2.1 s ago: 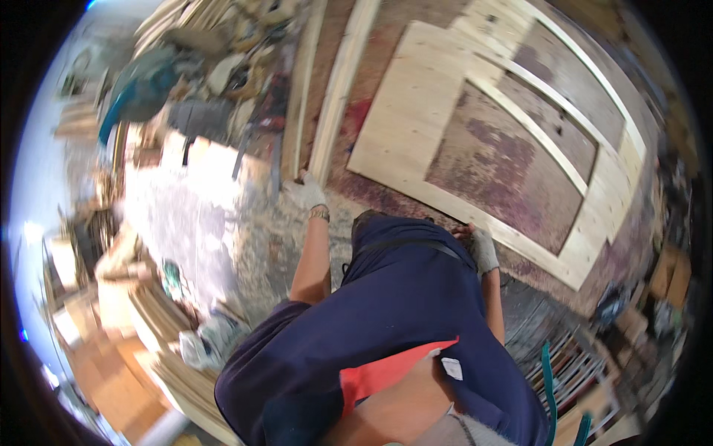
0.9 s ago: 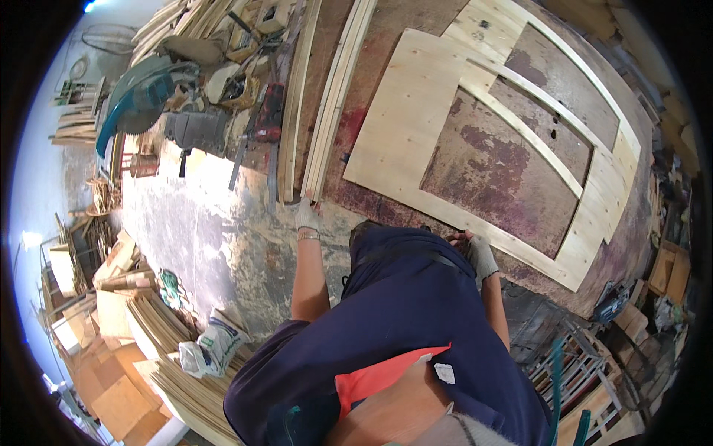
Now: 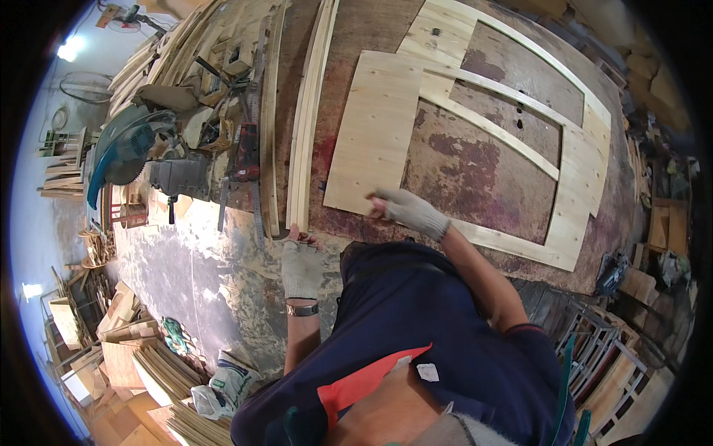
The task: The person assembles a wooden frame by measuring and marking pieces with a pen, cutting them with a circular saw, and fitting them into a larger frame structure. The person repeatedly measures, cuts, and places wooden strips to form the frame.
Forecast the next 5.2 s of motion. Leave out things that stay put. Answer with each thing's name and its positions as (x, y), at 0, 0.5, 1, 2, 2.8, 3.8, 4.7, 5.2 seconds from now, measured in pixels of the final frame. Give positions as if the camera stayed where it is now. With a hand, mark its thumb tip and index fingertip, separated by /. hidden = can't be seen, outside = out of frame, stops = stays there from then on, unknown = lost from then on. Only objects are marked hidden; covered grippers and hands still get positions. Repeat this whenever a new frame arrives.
pair of long wooden strips: (308, 106) (364, 95) (371, 136) (425, 97) (494, 102) (496, 124) stops
long thin wooden strip: (271, 111) (271, 111) (271, 111) (271, 111) (266, 104) (338, 113) (357, 75) (356, 81)
long thin wooden strip: (300, 106) (293, 126) stops
left hand: (290, 226)/(297, 235) (320, 221)/(336, 220) (278, 158)/(299, 154) (348, 156)/(345, 148) (276, 198)/(266, 195) (336, 187)/(326, 188) (340, 155)/(331, 149) (337, 162)/(328, 162)
right hand: (373, 199)/(370, 205) (368, 170)/(376, 178) (466, 261)/(468, 247) (474, 252)/(478, 242) (494, 225)/(512, 219) unknown

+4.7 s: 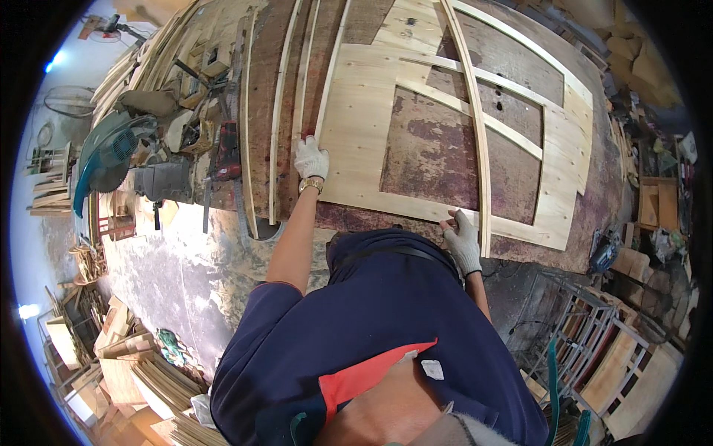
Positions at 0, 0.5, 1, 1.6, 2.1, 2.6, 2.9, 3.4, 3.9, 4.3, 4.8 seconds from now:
long thin wooden strip: (332, 65) (332, 70) (330, 62) (341, 60) (331, 90) (323, 119) (325, 121) (327, 109) (331, 122) (330, 128) (329, 130)
left hand: (320, 148)/(311, 143) (317, 155)/(308, 155) (317, 154)/(310, 153) (338, 127)/(327, 122) (327, 161)/(308, 151) (319, 198)/(306, 192) (320, 198)/(311, 190) (320, 195)/(320, 189) (313, 194)/(311, 195) (320, 205)/(319, 202) (313, 201)/(307, 197)
right hand: (442, 223)/(451, 213) (463, 214)/(474, 206) (459, 222)/(472, 213) (459, 224)/(470, 215) (456, 227)/(468, 217) (376, 187)/(386, 167) (327, 163)/(345, 150) (327, 172)/(342, 155) (329, 174)/(344, 155) (326, 179)/(338, 160) (330, 179)/(341, 163)

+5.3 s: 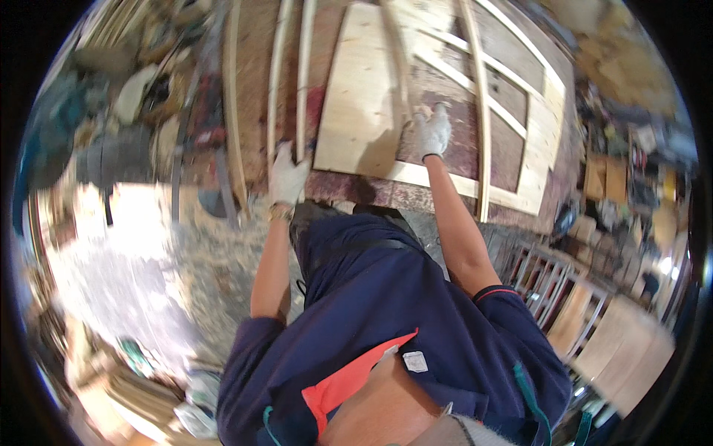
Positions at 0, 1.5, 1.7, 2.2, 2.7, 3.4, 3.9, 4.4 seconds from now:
long thin wooden strip: (397, 50) (412, 25) stops
long thin wooden strip: (303, 67) (499, 191) (475, 197) (477, 198) (480, 198) (458, 184) (500, 202) (512, 205)
left hand: (301, 160)/(290, 148) (334, 196)/(327, 190) (331, 183)/(331, 174) (334, 168)/(342, 158) (330, 167)/(333, 156) (415, 181)/(415, 162) (495, 201)/(504, 194) (482, 196)/(488, 193)
right hand: (417, 114)/(433, 106) (528, 209)/(522, 187) (508, 198)/(505, 204) (524, 212)/(521, 217) (528, 206)/(523, 210) (526, 202)/(521, 203) (527, 207)/(520, 206) (525, 210)/(517, 207)

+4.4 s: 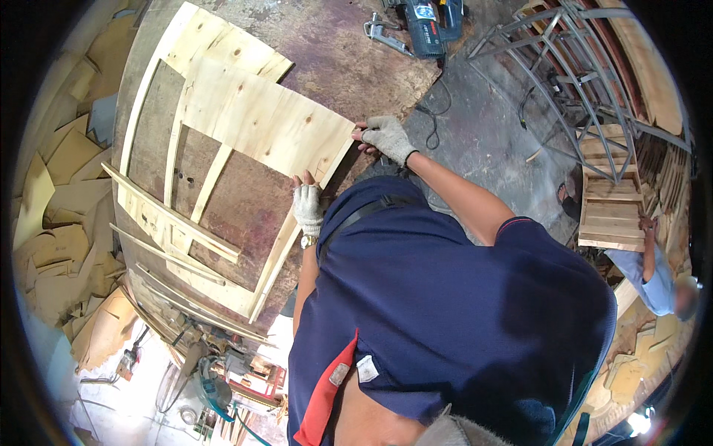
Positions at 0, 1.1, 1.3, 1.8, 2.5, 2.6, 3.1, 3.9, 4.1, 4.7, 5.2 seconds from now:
left hand: (319, 189)/(316, 184) (346, 181)/(320, 172) (343, 180)/(318, 171) (337, 176)/(314, 167) (329, 171)/(319, 169) (328, 172)/(317, 170) (333, 177)/(312, 177) (334, 178)/(310, 177) (334, 179)/(312, 180) (306, 235)/(293, 240) (236, 230)/(229, 245)
right hand: (355, 134)/(357, 129) outside outside outside (336, 171)/(342, 165) (337, 159)/(340, 152) (328, 97)/(327, 103) (359, 110)/(365, 103) (361, 102)/(364, 96) (368, 125)/(375, 116) (368, 123)/(375, 118)

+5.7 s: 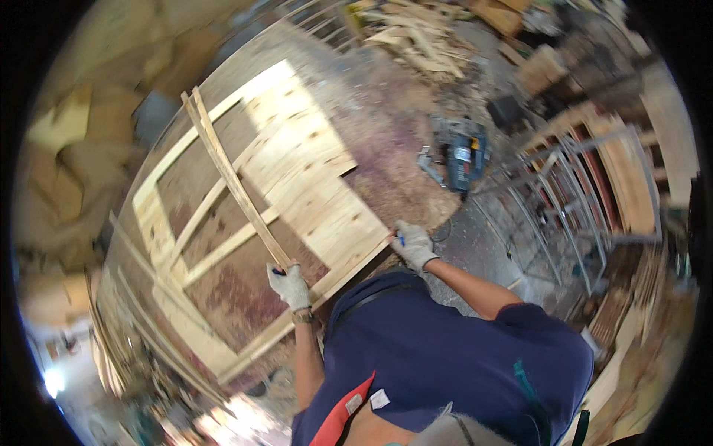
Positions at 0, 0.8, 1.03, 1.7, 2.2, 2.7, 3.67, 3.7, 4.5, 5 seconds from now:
pair of long wooden strips: (226, 171) (361, 101) stops
long thin wooden strip: (156, 279) (156, 279) (156, 279) (162, 318) (141, 283) stops
long thin wooden strip: (312, 307) (315, 311) (301, 317) (305, 314) (295, 328) (271, 299) (216, 196) stops
left hand: (290, 260)/(282, 270) (333, 214)/(345, 218) (254, 268)/(256, 268) (191, 345)/(187, 356) (297, 331)/(286, 329) (263, 311)/(256, 311) (211, 211)/(202, 205) (213, 209)/(205, 202) stops
right hand: (390, 238)/(396, 233) (391, 236)/(399, 232) (400, 229)/(407, 228) (405, 220)/(414, 219) (404, 224)/(412, 223) (388, 210)/(396, 209) (284, 119)/(293, 115) (284, 119)/(293, 116) (281, 120)/(284, 119) (279, 120)/(286, 123)

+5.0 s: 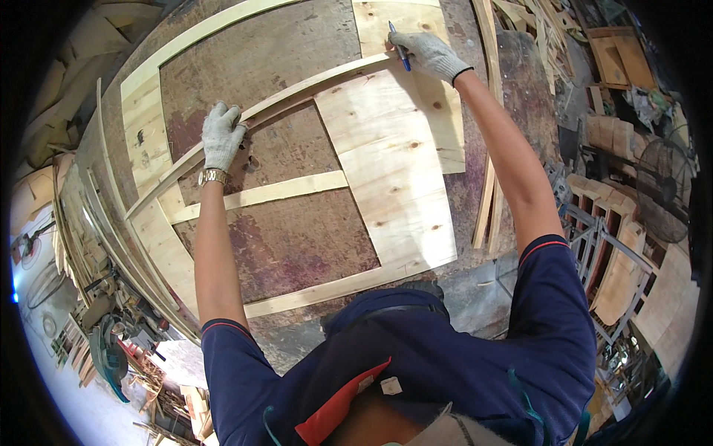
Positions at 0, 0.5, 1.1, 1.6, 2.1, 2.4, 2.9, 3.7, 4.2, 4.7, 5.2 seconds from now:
long thin wooden strip: (251, 113) (251, 114) (251, 113) (252, 111) (252, 110) (251, 111) (254, 109) (421, 111) (469, 100) (325, 126) (196, 215)
left hand: (244, 124)/(235, 119) (248, 124)/(240, 115) (247, 123)/(239, 115) (245, 124)/(240, 113) (243, 123)/(239, 114) (244, 123)/(238, 115) (242, 123)/(237, 116) (383, 259)/(376, 252) (377, 288)/(371, 286) (360, 284)/(354, 271) (237, 287)/(244, 279)
right hand: (388, 47)/(392, 54) (396, 53)/(394, 47) (399, 56)/(392, 47) (393, 55)/(407, 55) (410, 53)/(404, 57) (387, 60)/(393, 61) (440, 57)/(441, 48) (444, 247)/(451, 243) (465, 206)/(472, 202) (397, 221)/(401, 220) (264, 264)/(272, 265)

